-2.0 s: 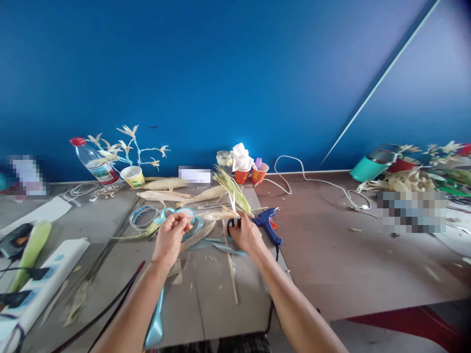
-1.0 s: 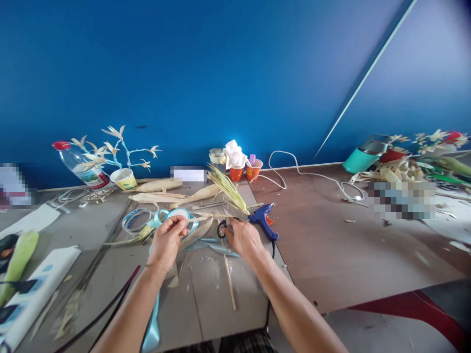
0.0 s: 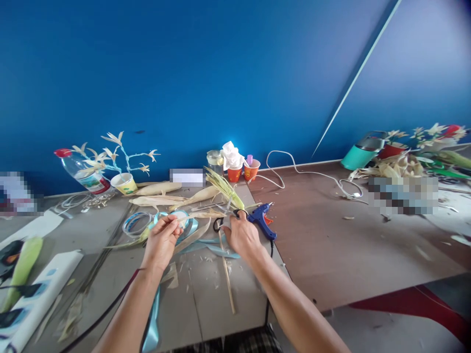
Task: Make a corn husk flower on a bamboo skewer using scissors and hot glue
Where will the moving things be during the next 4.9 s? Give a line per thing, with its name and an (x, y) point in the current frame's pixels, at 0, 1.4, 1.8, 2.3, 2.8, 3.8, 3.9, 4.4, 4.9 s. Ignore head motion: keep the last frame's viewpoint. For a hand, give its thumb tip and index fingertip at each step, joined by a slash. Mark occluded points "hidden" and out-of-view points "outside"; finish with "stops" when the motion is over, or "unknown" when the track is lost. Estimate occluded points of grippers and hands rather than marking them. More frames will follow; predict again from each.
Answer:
small corn husk flower on a stem: (181, 218) (183, 227) (187, 215) (186, 215) (189, 215) (202, 224) (204, 224) (207, 227) (208, 230)
long dried corn husk strip: (194, 235) (198, 230) (202, 228) (199, 242) (236, 213) (212, 232) (213, 232) stops
left hand: (179, 221)/(175, 219) (188, 231)/(183, 241) (192, 226)/(189, 230) (191, 225)/(188, 229) (192, 227)/(191, 225) (205, 237)/(203, 232) (206, 238)/(204, 234) (207, 241)/(209, 238) (208, 243)/(211, 240)
right hand: (226, 225)/(230, 218) (218, 222)/(212, 223) (228, 212)/(226, 216) (221, 218)/(222, 220) (255, 197)/(252, 197) (214, 225)/(213, 221) stops

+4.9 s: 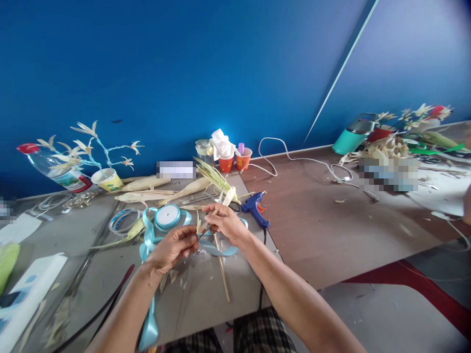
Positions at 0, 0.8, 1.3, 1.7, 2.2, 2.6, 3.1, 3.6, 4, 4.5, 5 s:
blue hot glue gun: (253, 207) (253, 207) (253, 207) (247, 207) (250, 207) (263, 201) (203, 219) (201, 227) stops
small corn husk flower on a stem: (199, 224) (193, 219) (181, 210) (177, 209) stops
long dried corn husk strip: (205, 228) (202, 228) (217, 210) (227, 214) stops
left hand: (199, 236)/(202, 233) (193, 230)/(193, 227) (183, 223)/(183, 217) (180, 222)/(181, 215) (179, 224)/(181, 216) (179, 223)/(182, 215) (177, 223)/(180, 216) (178, 223)/(178, 226) (178, 222)/(180, 215) stops
right hand: (204, 218)/(205, 211) (204, 215)/(204, 212) (225, 198)/(226, 195) (248, 209)/(253, 203) (254, 217)/(258, 209) (263, 205)/(267, 212) (202, 234)/(205, 224) (198, 239)/(205, 238) stops

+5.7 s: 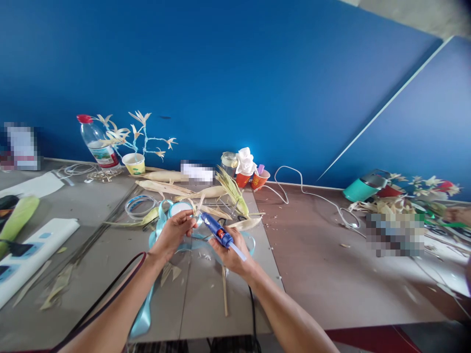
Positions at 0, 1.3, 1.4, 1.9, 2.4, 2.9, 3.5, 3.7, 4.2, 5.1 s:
blue hot glue gun: (218, 230) (255, 216) (261, 223) (263, 228) (264, 232) stops
small corn husk flower on a stem: (197, 207) (188, 206) (188, 206) (185, 203) (184, 203) (190, 206) (193, 206) (199, 211) (203, 214) (207, 218)
small corn husk petal: hidden hidden hidden hidden hidden (217, 201) (224, 210) (211, 213) (211, 211) (215, 218)
left hand: (198, 218)/(197, 214) (192, 214)/(193, 212) (193, 214)/(194, 214) (190, 212)/(191, 212) (189, 212)/(191, 213) (194, 216)/(192, 217) (196, 216)/(197, 218) (203, 222)/(201, 224) (207, 225)/(206, 228) (209, 230)/(207, 231)
right hand: (213, 238)/(221, 244) (252, 228)/(257, 221) (259, 233)/(263, 226) (243, 211)/(239, 207) (201, 215)/(202, 218) (216, 200)/(213, 207) (227, 205)/(219, 210) (210, 215)/(211, 222) (213, 215)/(211, 219) (221, 208)/(221, 211)

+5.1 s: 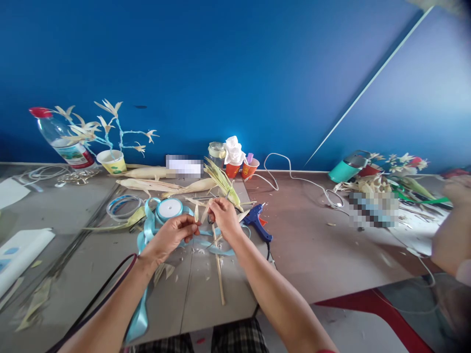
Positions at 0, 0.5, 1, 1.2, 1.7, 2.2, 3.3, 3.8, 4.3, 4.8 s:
small corn husk flower on a stem: (197, 214) (199, 214) (201, 213) (202, 212) (201, 213) (197, 208) (197, 206) (194, 205) (190, 206) (190, 207)
left hand: (199, 225)/(198, 226) (199, 226)/(199, 221) (199, 226)/(200, 222) (199, 227)/(200, 223) (199, 226)/(198, 223) (196, 221)/(195, 216) (193, 221)/(198, 217) (193, 217)/(196, 215) (193, 218)/(188, 222) (193, 219)/(189, 224)
right hand: (210, 201)/(211, 205) (211, 202)/(212, 206) (211, 200)/(211, 205) (211, 201)/(211, 205) (211, 201)/(212, 207) (206, 208)/(206, 208) (196, 217)/(197, 215) (195, 212)/(195, 214) (192, 215)/(195, 212) (199, 214)/(200, 209)

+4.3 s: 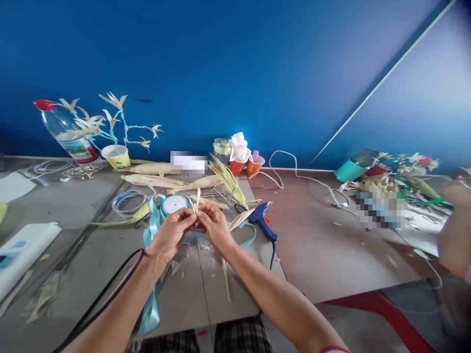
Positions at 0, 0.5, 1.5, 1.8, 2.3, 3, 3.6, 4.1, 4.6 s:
small corn husk flower on a stem: (196, 203) (196, 204) (207, 217) (208, 215) (207, 212) (209, 214) (206, 209) (203, 208) (200, 210)
left hand: (199, 216)/(193, 219) (199, 216)/(195, 221) (207, 224)/(202, 229) (205, 224)/(201, 226) (202, 223)/(199, 226) (205, 224)/(203, 227) (201, 220)/(199, 223) stops
right hand: (198, 212)/(200, 209) (205, 211)/(206, 206) (209, 206)/(215, 211) (216, 197)/(216, 210) (205, 209)/(210, 216) (216, 204)/(223, 207) (210, 207)/(211, 210) (211, 206)/(210, 210) (208, 212)/(206, 215)

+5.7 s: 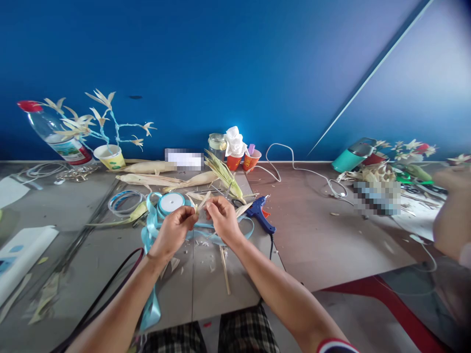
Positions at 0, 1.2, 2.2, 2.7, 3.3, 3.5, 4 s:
small corn husk flower on a stem: (199, 205) (193, 213) (187, 214) (194, 209) stops
left hand: (199, 215)/(195, 220) (194, 210)/(194, 211) (181, 203)/(179, 208) (187, 205)/(185, 211) (189, 208)/(188, 213) (189, 209)/(189, 217) (194, 211)/(193, 221)
right hand: (208, 203)/(208, 208) (195, 218)/(199, 222) (194, 217)/(199, 220) (201, 209)/(205, 213) stops

